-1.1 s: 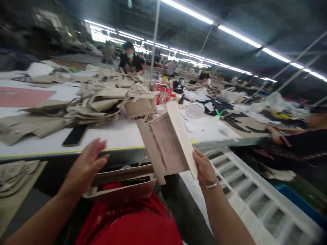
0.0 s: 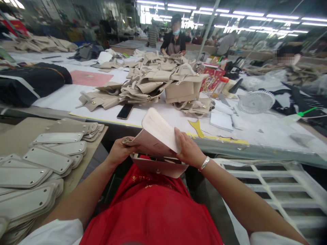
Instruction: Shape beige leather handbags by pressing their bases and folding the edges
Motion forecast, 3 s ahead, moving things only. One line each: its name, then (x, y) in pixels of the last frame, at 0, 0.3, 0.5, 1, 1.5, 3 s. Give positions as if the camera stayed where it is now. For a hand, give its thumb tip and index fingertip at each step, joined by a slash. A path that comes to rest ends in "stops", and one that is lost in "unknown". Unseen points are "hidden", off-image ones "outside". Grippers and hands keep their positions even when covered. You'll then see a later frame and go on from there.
beige leather handbag shell: (159, 167) (158, 166) (157, 165) (157, 163) (157, 159) (165, 160)
beige handbag lining insert: (156, 136) (160, 143) (154, 147) (155, 154) (157, 154) (165, 156)
left hand: (141, 147)/(139, 142) (137, 144)/(134, 135) (132, 142)/(130, 136) (142, 148)/(141, 139) (161, 171)/(156, 163) (163, 163)/(171, 163)
right hand: (173, 151)/(175, 129) (177, 156)/(175, 135) (170, 158)/(166, 142) (168, 163)/(162, 149) (164, 161)/(161, 146) unknown

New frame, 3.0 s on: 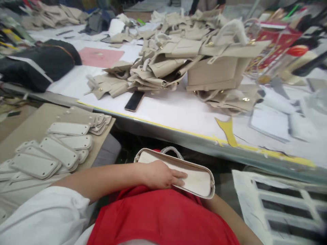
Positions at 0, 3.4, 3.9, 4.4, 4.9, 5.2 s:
left hand: (172, 186)/(183, 186) (138, 158)/(137, 165) (141, 155)/(139, 164) (140, 159)/(137, 162) (140, 157)/(137, 163) (142, 159)/(136, 163)

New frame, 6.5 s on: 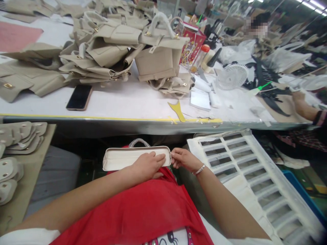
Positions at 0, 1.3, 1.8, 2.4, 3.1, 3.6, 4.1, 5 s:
beige leather handbag shell: (137, 160) (139, 160) (144, 163) (144, 163) (138, 161) stops
beige handbag lining insert: (136, 159) (139, 158) (145, 160) (145, 161) (138, 160) stops
left hand: (163, 175)/(165, 161) (110, 156)/(103, 158) (151, 149)/(155, 148) (147, 155)/(155, 153) (123, 156)/(131, 154) (109, 156)/(118, 153) (141, 173)/(144, 164) (142, 171)/(145, 169)
right hand: (170, 152)/(173, 158) (165, 154)/(172, 156) (164, 149)/(162, 149) (162, 150)/(164, 151) (137, 152)/(142, 147) (125, 152)/(129, 147) (159, 166)/(160, 162) (162, 168)/(161, 168)

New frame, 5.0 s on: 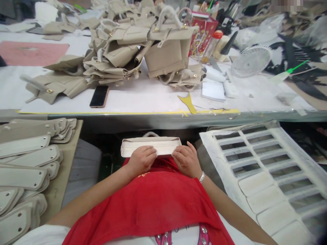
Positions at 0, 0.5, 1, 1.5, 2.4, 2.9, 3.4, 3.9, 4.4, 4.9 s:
yellow plastic scraper: (188, 103) (188, 103) (188, 103) (188, 103) (188, 103) (188, 103) (190, 103) (186, 98) (186, 147) (183, 144)
left hand: (155, 157)/(158, 156) (156, 152)/(155, 153) (155, 151)/(153, 153) (150, 151)/(148, 149) (127, 149)/(127, 153) (127, 150)/(130, 142) (171, 157)/(171, 138) (173, 153)/(171, 139) (181, 134)/(177, 140) (177, 123)/(178, 132)
right hand: (174, 155)/(172, 156) (174, 151)/(182, 147) (165, 151)/(163, 162) (157, 150)/(153, 158) (136, 150)/(133, 160) (126, 154)/(124, 164) (192, 111)/(192, 115) (184, 100)/(187, 100) (192, 138)/(200, 146) (177, 130)/(182, 137)

